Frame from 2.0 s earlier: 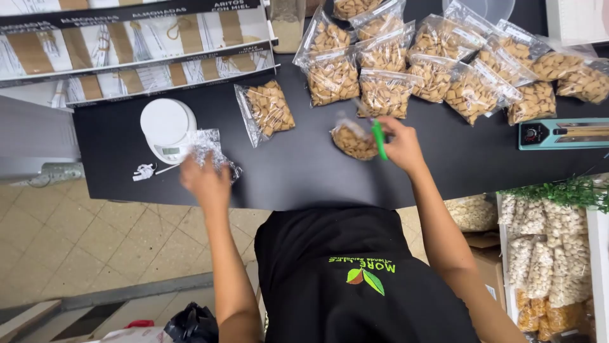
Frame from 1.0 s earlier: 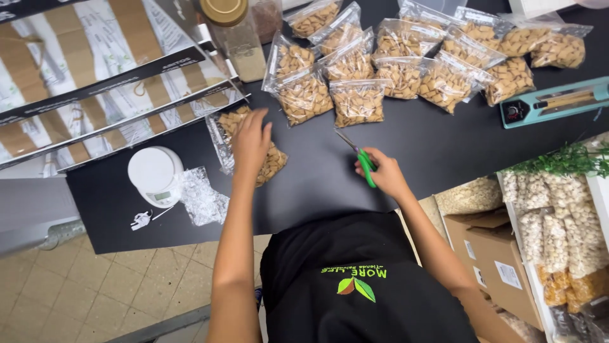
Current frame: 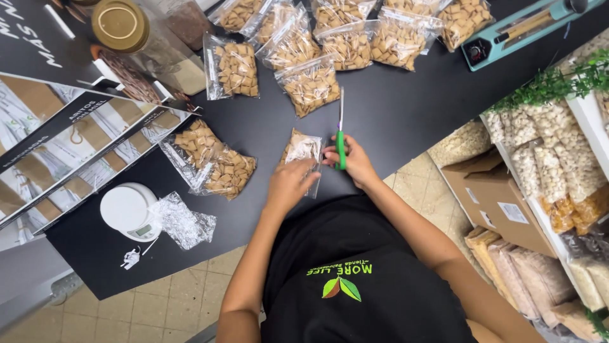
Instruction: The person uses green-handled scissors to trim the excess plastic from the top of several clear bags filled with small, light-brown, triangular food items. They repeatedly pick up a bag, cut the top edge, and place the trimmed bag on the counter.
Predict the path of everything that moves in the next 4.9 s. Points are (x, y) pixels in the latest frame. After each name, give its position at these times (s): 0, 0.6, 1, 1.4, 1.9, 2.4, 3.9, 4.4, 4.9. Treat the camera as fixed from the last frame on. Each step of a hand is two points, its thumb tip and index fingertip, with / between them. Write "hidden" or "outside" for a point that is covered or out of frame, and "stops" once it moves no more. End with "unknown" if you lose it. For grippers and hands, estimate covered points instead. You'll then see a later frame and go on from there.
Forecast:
green-handled scissors: (341, 136) (336, 124) (382, 130) (379, 190) (361, 179) (354, 176) stops
clear bag of brown snacks: (301, 157) (318, 146) (329, 128) stops
left hand: (317, 173)/(315, 163) (318, 171)/(300, 153) (340, 152)/(338, 134) (336, 147)/(338, 137) (335, 153)/(333, 132) (332, 154)/(328, 131) (342, 152)/(331, 129) (344, 156)/(334, 129) (344, 158)/(336, 130)
right hand: (324, 155)/(331, 138) (328, 140)/(335, 122) (370, 144)/(374, 128) (383, 205)/(375, 203) (364, 190)/(351, 185) (350, 191)/(351, 191) stops

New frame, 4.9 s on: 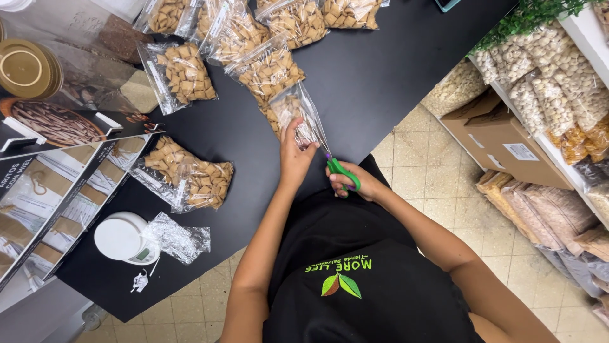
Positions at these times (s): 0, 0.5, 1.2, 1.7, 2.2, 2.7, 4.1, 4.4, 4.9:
green-handled scissors: (331, 160) (331, 160) (329, 157) (329, 155) (327, 154) stops
right hand: (328, 176)/(328, 177) (327, 174)/(328, 175) (326, 170)/(327, 172) (324, 170)/(327, 171) (326, 164)/(326, 167) (326, 164)/(323, 168) (320, 158)/(322, 164) (320, 157)/(323, 161) (327, 160)/(326, 163)

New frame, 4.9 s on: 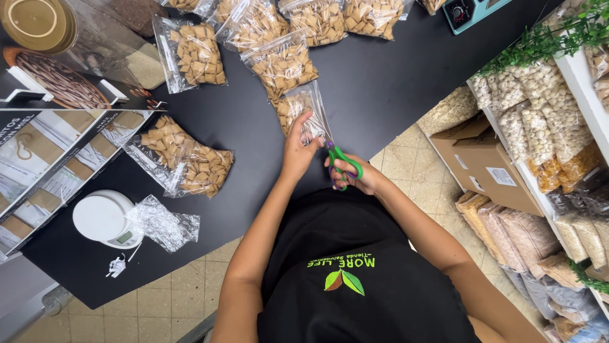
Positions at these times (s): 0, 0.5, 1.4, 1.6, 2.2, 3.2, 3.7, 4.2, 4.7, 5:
green-handled scissors: (333, 149) (337, 159) (337, 144) (337, 138) (348, 97) (324, 137) (300, 139) (332, 138) (327, 148) (321, 149)
clear bag of brown snacks: (301, 111) (303, 111) (304, 117) (304, 117) (303, 120) (306, 141) (279, 178) (210, 186) (223, 179) (223, 179)
clear plastic strip: hidden hidden hidden hidden hidden (246, 125) (246, 125) (246, 125) (268, 140) (159, 206)
left hand: (319, 138)/(310, 111) (320, 140)/(310, 111) (320, 144)/(314, 114) (320, 144)/(314, 114) (317, 153)/(318, 122) (294, 150)/(294, 121) (263, 190)/(265, 188) (249, 141)/(237, 127) (267, 133)/(255, 113) (168, 218)/(140, 208)
right hand: (332, 159)/(330, 162) (333, 171)/(333, 173) (332, 156)/(334, 160) (332, 151)/(334, 156) (338, 108)/(341, 113) (315, 162)/(315, 146) (298, 168)/(289, 152) (323, 159)/(323, 147) (319, 169)/(317, 160) (315, 167)/(314, 161)

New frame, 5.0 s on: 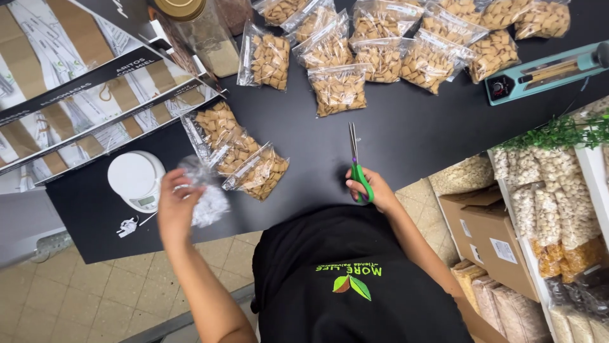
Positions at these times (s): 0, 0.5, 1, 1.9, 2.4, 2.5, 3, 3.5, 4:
green-handled scissors: (356, 167) (366, 171) (383, 171) (404, 114) (392, 203) (391, 205) (386, 193) stops
clear bag of brown snacks: (339, 90) (339, 90) (351, 98) (369, 123) (374, 124) stops
clear plastic strip: (198, 176) (170, 180) stops
left hand: (204, 189)/(183, 172) (283, 121)/(278, 108) (334, 97)/(334, 95) (364, 144)/(364, 129) (377, 155)/(378, 136) (379, 155)/(380, 135) (381, 155)/(381, 132) (381, 156)/(382, 133) (386, 158)/(381, 132)
right hand: (347, 182)/(346, 176) (356, 185)/(355, 181) (368, 180)/(368, 176) (384, 128)/(396, 114) (385, 219)/(381, 217) (384, 219)/(381, 218) (377, 203)/(376, 204) stops

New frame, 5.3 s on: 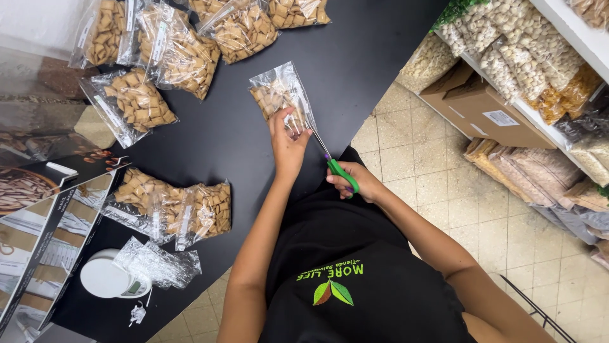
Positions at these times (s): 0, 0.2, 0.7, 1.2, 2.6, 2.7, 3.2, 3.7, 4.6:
green-handled scissors: (331, 162) (330, 161) (331, 159) (331, 162) (330, 157) (330, 154) (332, 143) (336, 120) (329, 107)
clear bag of brown snacks: (282, 97) (281, 97) (279, 98) (281, 104) (289, 105) (289, 106) (291, 106) (296, 107) (294, 112)
left hand: (307, 130)/(291, 107) (306, 131)/(291, 109) (307, 130)/(283, 110) (312, 133)/(314, 132) (321, 131)/(318, 130) (321, 133)/(320, 130) (321, 133)/(320, 130) (323, 138)/(322, 135) (246, 129)/(254, 133)
right hand: (326, 179)/(326, 179) (326, 179)/(325, 177) (325, 176)/(326, 175) (325, 178)/(326, 178) (323, 172)/(322, 173) (324, 168)/(323, 169) (326, 159)/(327, 160) (328, 135)/(329, 136) (311, 127)/(323, 116)

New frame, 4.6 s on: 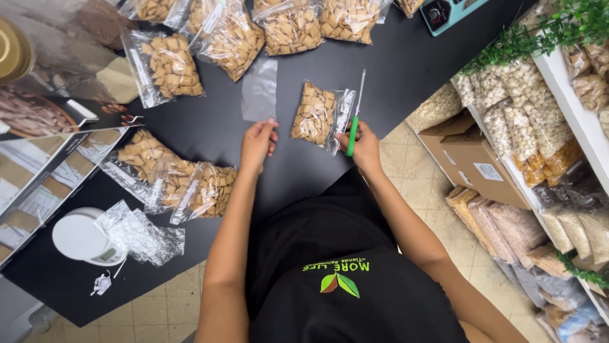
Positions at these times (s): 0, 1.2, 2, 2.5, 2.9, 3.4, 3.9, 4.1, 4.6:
green-handled scissors: (355, 120) (312, 154) (331, 160) (327, 163) (334, 166) (335, 142) (335, 123) (338, 147) (353, 182)
clear bag of brown snacks: (321, 116) (242, 171) stops
clear bag of brown snacks: (164, 67) (164, 67) (164, 67) (164, 67) (172, 68) (271, 109) (295, 122) (297, 120) (302, 105)
clear plastic strip: (260, 91) (243, 105) (164, 185) (137, 225) stops
left hand: (272, 120)/(278, 126) (242, 164)/(230, 149) (163, 205)/(159, 206) (147, 182)/(139, 174) (164, 89)/(161, 86) (291, 132)/(293, 129) (294, 149)/(275, 132) (297, 145)/(286, 127) (319, 121)/(315, 114)
right hand: (335, 134)/(347, 127) (299, 174)/(304, 154) (318, 179)/(320, 162) (315, 183)/(316, 167) (321, 185)/(324, 168) (318, 158)/(323, 144) (317, 141)/(327, 129) (327, 164)/(328, 155) (352, 196)/(343, 196)

